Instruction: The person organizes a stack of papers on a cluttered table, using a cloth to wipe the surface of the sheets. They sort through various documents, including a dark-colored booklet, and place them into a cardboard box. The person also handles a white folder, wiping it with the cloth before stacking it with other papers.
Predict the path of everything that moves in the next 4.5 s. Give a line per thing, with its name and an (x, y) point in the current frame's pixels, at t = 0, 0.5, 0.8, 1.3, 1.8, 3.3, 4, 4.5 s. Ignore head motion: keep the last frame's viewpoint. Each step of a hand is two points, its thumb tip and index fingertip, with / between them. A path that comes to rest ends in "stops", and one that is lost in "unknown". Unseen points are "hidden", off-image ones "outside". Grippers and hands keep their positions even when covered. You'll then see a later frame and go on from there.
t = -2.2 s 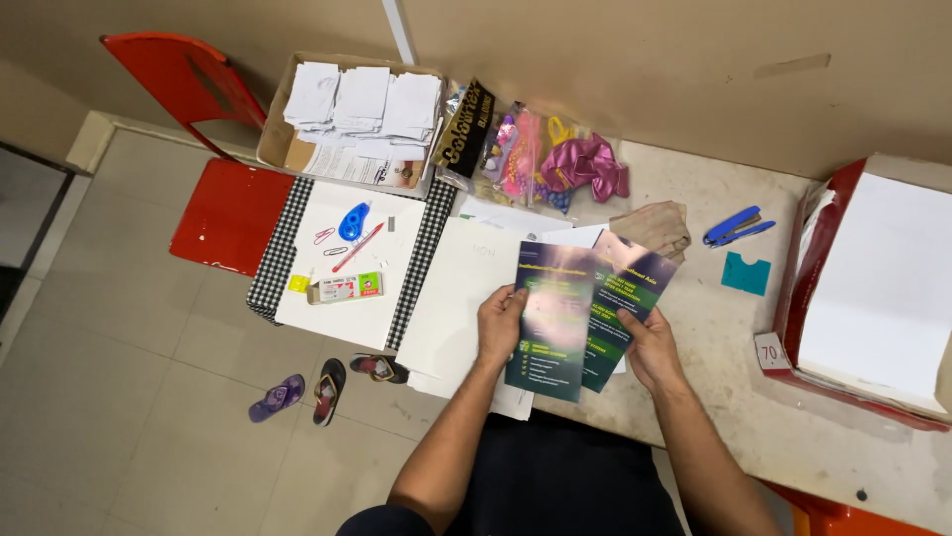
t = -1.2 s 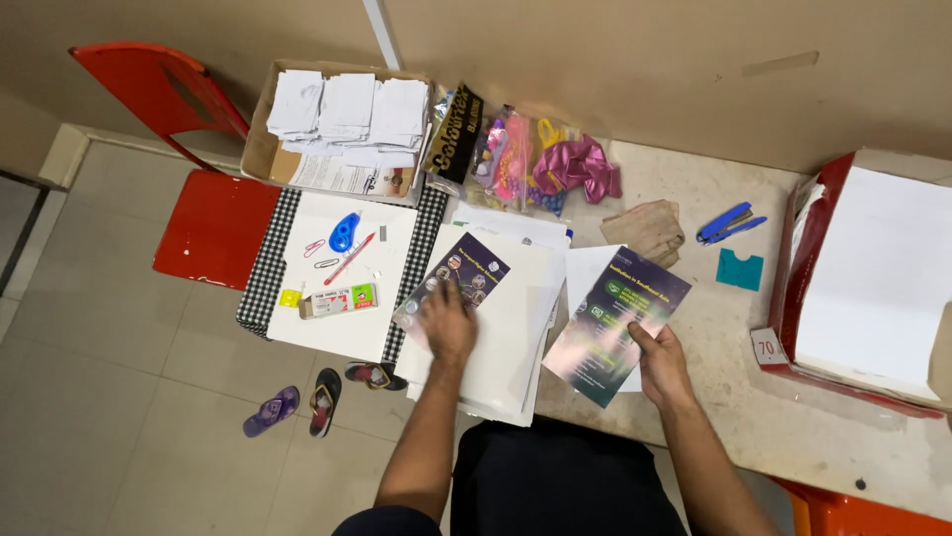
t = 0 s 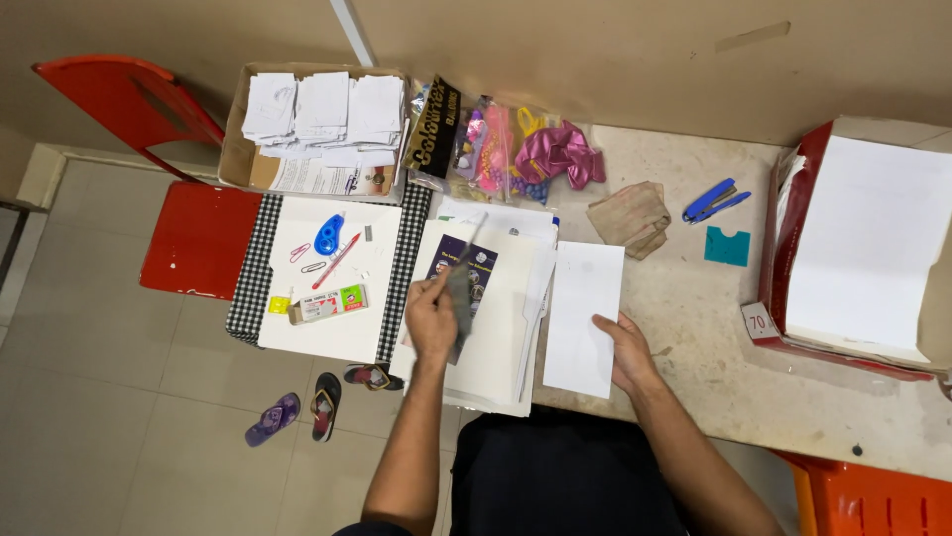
narrow white paper slip: (583, 319) (571, 316) (560, 310) (557, 320) (569, 315) (449, 307) stops
left hand: (450, 292)/(453, 275) (510, 316)/(511, 308) (542, 324)/(544, 325) (566, 339)/(561, 342) (551, 323)/(542, 302) (517, 309)/(510, 293) (783, 356)/(788, 342) (798, 362)/(802, 345)
right hand: (594, 317)/(586, 309) (583, 316)/(574, 311) (581, 319)/(606, 293) (564, 327)/(552, 321) (589, 309)/(556, 309) (618, 344)/(598, 337) (869, 328)/(900, 323) (844, 311)/(891, 311)

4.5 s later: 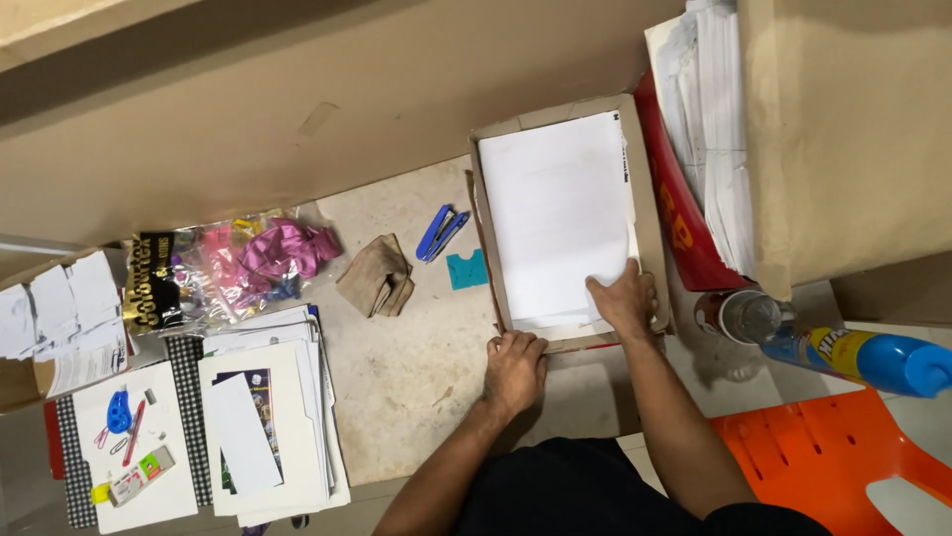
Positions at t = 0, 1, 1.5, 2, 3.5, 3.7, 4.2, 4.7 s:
stack of white sheets: (558, 220) (529, 243) (449, 285) (499, 314) (453, 313) (427, 317) (436, 311) (446, 314)
long white paper strip: hidden (558, 231) (558, 231) (558, 231) (475, 456) (465, 445) (472, 443) (478, 447)
left hand: (543, 363)/(542, 343) (536, 357)/(546, 343) (422, 335)/(455, 317) (466, 371)/(453, 344) (431, 365)/(430, 349) (413, 369)/(409, 352) (418, 365)/(416, 353) (423, 367)/(421, 353)
right hand: (585, 284)/(634, 259) (564, 314)/(565, 295) (537, 352)/(528, 333) (583, 271)/(602, 263) (512, 335)/(507, 324) (584, 356)/(583, 326) (603, 351)/(596, 344) (622, 339)/(626, 306)

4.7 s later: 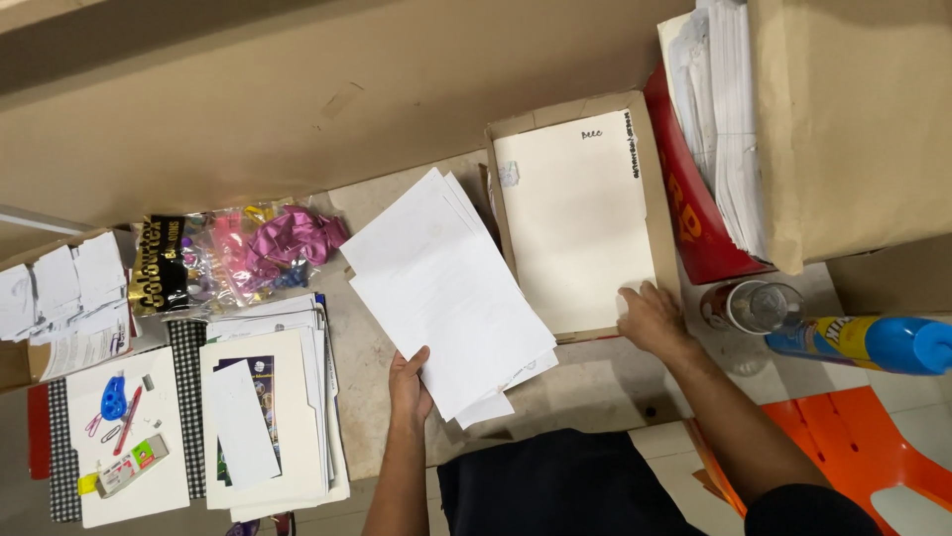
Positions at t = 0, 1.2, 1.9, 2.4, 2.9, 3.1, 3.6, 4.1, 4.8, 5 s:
stack of white sheets: (449, 295) (442, 357) (409, 343) (408, 355) (423, 346) (417, 349) (453, 310) (425, 347) stops
long white paper strip: (485, 412) (415, 471) hidden hidden (360, 461) (358, 471) hidden hidden (382, 477) (377, 481)
left hand: (426, 347)/(424, 335) (402, 399)/(379, 379) (397, 401)/(395, 400) (375, 370)/(375, 369) (374, 417)/(377, 411) (386, 439)/(385, 436) (426, 435)/(401, 420) (425, 428)/(391, 419) (403, 416)/(407, 417) (408, 417)/(412, 417)
right hand: (621, 322)/(625, 290) (473, 376)/(478, 346) (458, 331)/(449, 302) (403, 432)/(397, 387) (440, 371)/(443, 358) (441, 352)/(440, 321) (533, 275)/(550, 247) (441, 400)/(423, 401) (443, 363)/(434, 350) (439, 372)/(428, 359)

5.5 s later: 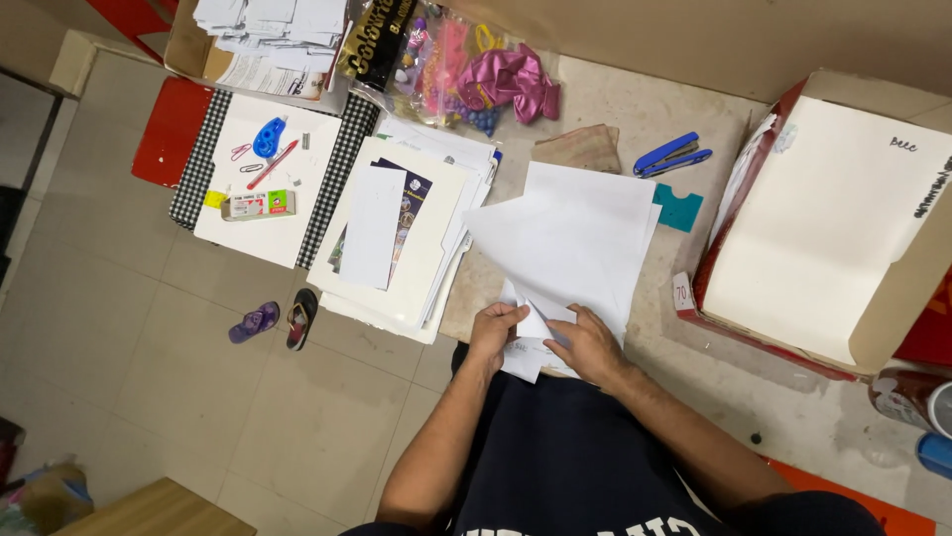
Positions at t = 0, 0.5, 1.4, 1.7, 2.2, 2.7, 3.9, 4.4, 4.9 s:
stack of white sheets: (570, 261) (580, 276) (571, 274) (613, 252) (612, 253) (571, 253) (563, 302) (570, 298) (541, 273)
left hand: (525, 306)/(518, 314) (520, 306)/(514, 315) (504, 304)/(513, 307) (493, 328)/(484, 322) (484, 312)/(484, 316) (526, 276)/(543, 290) (481, 290)/(494, 293) (525, 301)/(520, 277) (484, 293)/(482, 269)
right hand: (547, 344)/(550, 319) (619, 295)/(618, 291) (600, 300)/(591, 281) (714, 258)/(761, 228) (722, 270)/(701, 250) (580, 314)/(574, 292) (610, 313)/(632, 283) (619, 315)/(632, 290) (643, 281)/(627, 277)

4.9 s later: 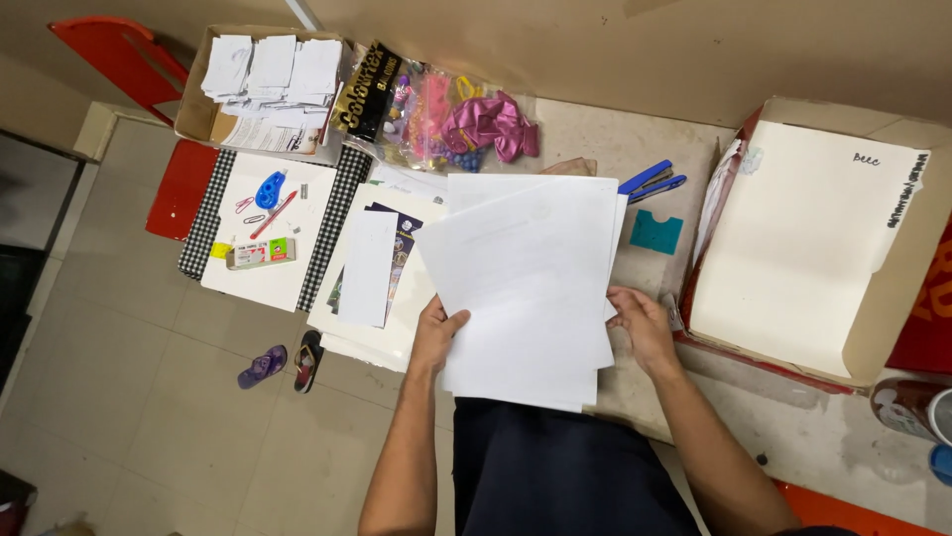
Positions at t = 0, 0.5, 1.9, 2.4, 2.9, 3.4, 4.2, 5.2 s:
narrow white paper slip: (367, 268) (367, 268) (367, 268) (367, 268) (367, 268) (400, 264) (407, 278) (407, 278)
stack of white sheets: (522, 290) (543, 294) (571, 313) (574, 297) (593, 278) (577, 296) (655, 204) (756, 223)
long white paper strip: hidden hidden hidden hidden hidden hidden (507, 344) (540, 311)
small printed paper scrap: hidden hidden hidden hidden hidden (605, 401) (605, 401) (555, 329)
left hand: (468, 313)/(465, 290) (499, 324)/(500, 302) (506, 321)/(506, 309) (508, 310)/(509, 304) (401, 273)/(376, 264) (423, 294)/(378, 268) (571, 389)/(559, 355) (534, 342)/(514, 311)
right hand: (621, 293)/(606, 290) (602, 304)/(608, 287) (623, 318)/(621, 311) (622, 308)/(621, 301) (636, 300)/(637, 293) (614, 312)/(613, 307) (663, 262)/(682, 236) (752, 283)/(774, 259)

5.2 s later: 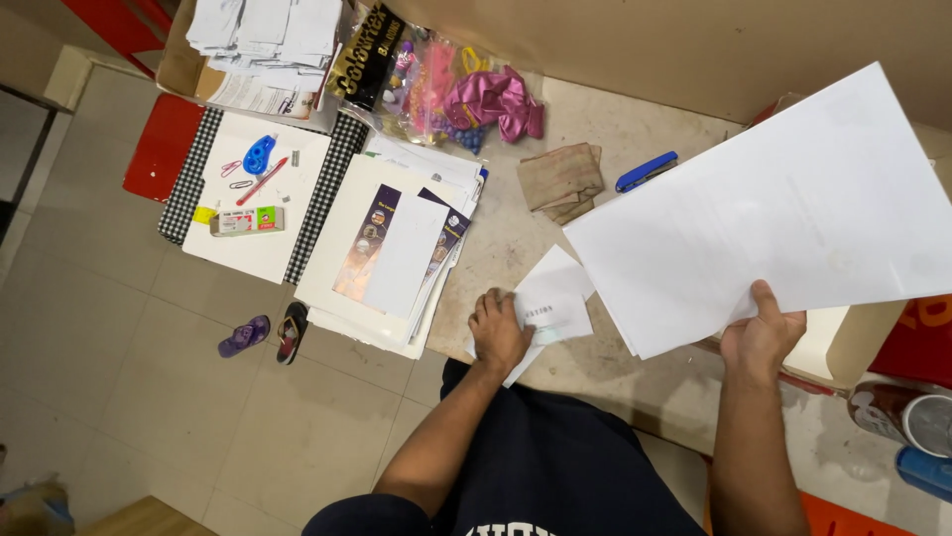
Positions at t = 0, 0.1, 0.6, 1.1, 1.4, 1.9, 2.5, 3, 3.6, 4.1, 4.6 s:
dark glossy brochure: (366, 244) (366, 244) (366, 244) (366, 244) (366, 244) (366, 244) (369, 235) (380, 235) (405, 267) hidden hidden
dark glossy brochure: (443, 246) (443, 246) (443, 246) (443, 246) (443, 246) (443, 246) (432, 243) (418, 247) (410, 256) (509, 316) (521, 340)
narrow white paper slip: (405, 255) (405, 255) (405, 255) (405, 255) (405, 255) (405, 255) (401, 252) (395, 254) (389, 242) (491, 298) (516, 337)
stack of white sheets: (766, 220) (755, 219) (758, 226) (748, 232) (650, 255) (559, 288) (584, 291) (550, 307) (519, 317) (520, 322) (502, 318)
long white paper strip: (538, 298) (537, 299) (541, 302) (525, 309) (486, 297) (565, 342) (583, 345) (544, 361) (510, 359) hidden hidden
small printed paper scrap: (555, 317) (558, 319) (552, 314) (529, 299) (488, 292) (591, 307) (602, 312) (568, 322) (519, 320) (533, 339) hidden
left hand: (530, 328)/(511, 296) (541, 329)/(510, 287) (531, 323)/(512, 288) (507, 308)/(503, 298) (467, 291)/(473, 274) (569, 315)/(558, 322) (414, 269)/(370, 243) (407, 268)/(383, 239) (397, 245)/(393, 217) (488, 292)/(495, 276) (513, 317)/(511, 311)
right hand: (757, 281)/(781, 258) (750, 283)/(772, 262) (753, 286)/(776, 267) (751, 294)/(762, 280) (673, 293)/(677, 270) (584, 307)/(585, 300) (610, 314)/(618, 308) (576, 327)/(588, 320) (548, 320)/(553, 318) (553, 328)/(555, 322) (540, 330)/(550, 324)

